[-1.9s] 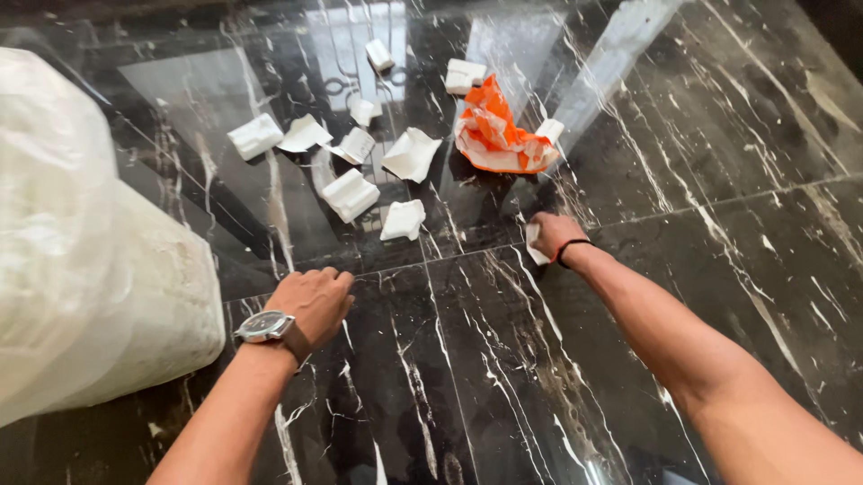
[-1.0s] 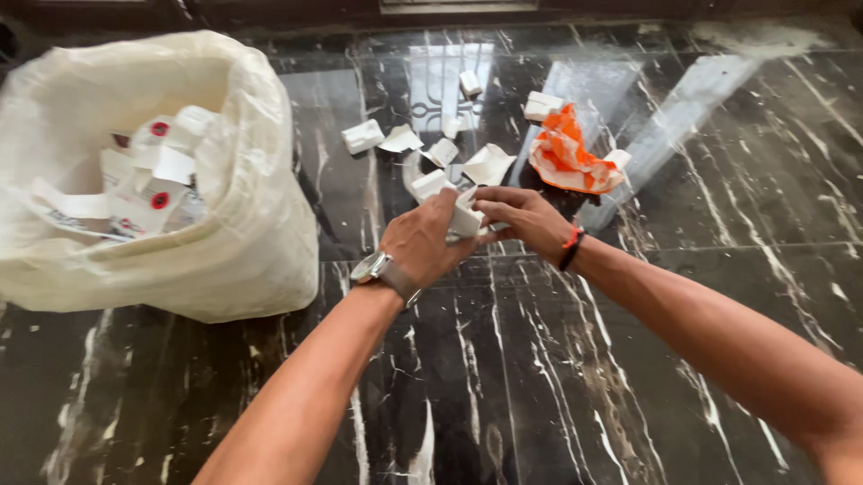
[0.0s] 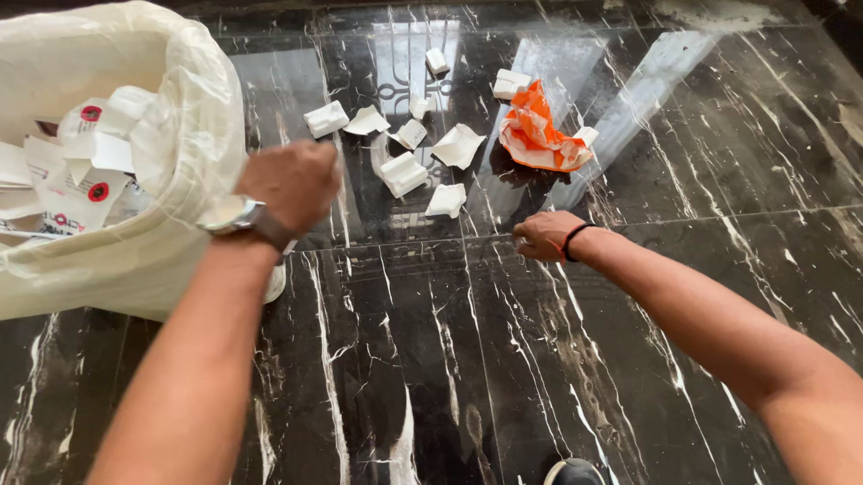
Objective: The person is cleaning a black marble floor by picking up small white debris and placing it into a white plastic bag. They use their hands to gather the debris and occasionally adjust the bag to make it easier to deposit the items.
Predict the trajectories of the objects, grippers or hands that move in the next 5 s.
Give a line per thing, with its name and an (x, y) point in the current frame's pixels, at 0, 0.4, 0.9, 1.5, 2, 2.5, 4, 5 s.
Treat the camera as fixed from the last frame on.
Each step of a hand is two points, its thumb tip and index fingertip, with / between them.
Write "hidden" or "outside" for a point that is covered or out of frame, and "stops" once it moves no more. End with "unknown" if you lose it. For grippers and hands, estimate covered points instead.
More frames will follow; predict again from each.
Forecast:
torn white paper scrap: (446, 201) (446, 201) (447, 218) (444, 245) (397, 182) (225, 39) (23, 186) (23, 186)
left hand: (318, 169)/(308, 177) (319, 227)/(300, 213) (336, 235)/(321, 224) (370, 236)/(354, 217) (404, 203)/(383, 176) (243, 72)/(203, 36) (322, 201)/(313, 183) (372, 255)/(367, 244)
right hand: (519, 249)/(521, 239) (486, 251)/(480, 228) (448, 229)/(444, 189) (437, 239)/(454, 237) (428, 196)/(418, 197) (476, 236)/(485, 231) (487, 276)/(489, 256) (506, 167)/(527, 127)

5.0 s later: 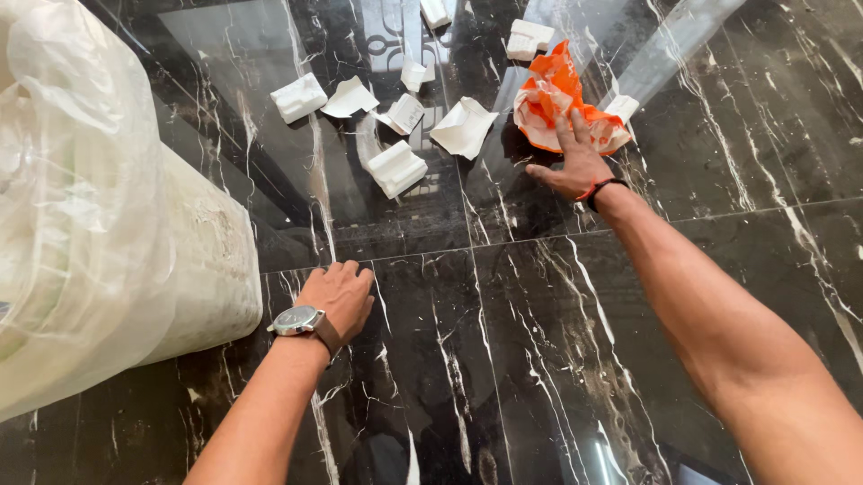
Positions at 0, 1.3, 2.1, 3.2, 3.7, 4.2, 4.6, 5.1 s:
white bin lined with plastic bag: (101, 229) (101, 229) (101, 229) (268, 186) (324, 193) stops
white foam block: (396, 168) (414, 247) outside (313, 95) stops
left hand: (368, 301)/(362, 284) (351, 294)/(333, 257) (111, 64)/outside (384, 212)/(336, 179) (251, 210)/(123, 172) (186, 222)/(129, 199) (158, 252)/(29, 163) (155, 250)/(63, 168)
right hand: (531, 173)/(557, 120) (409, 269)/(414, 224) (426, 168)/(419, 166) (342, 65)/outside (410, 105)/(402, 33) (418, 97)/(417, 31) (255, 279)/(259, 124) (279, 311)/(276, 166)

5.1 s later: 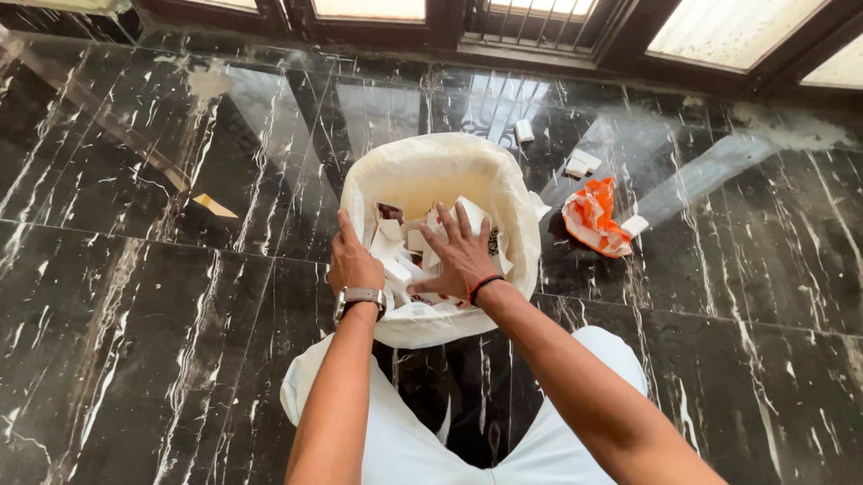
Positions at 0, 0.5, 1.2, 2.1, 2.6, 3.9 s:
left hand: (359, 253)/(336, 209) (420, 259)/(414, 213) (464, 260)/(463, 191) (463, 259)/(478, 199) (423, 304)/(426, 224) (467, 248)/(478, 206)
right hand: (411, 296)/(422, 224) (463, 253)/(496, 216) (465, 255)/(491, 216) (467, 250)/(491, 215) (463, 251)/(485, 222) (477, 252)/(493, 215)

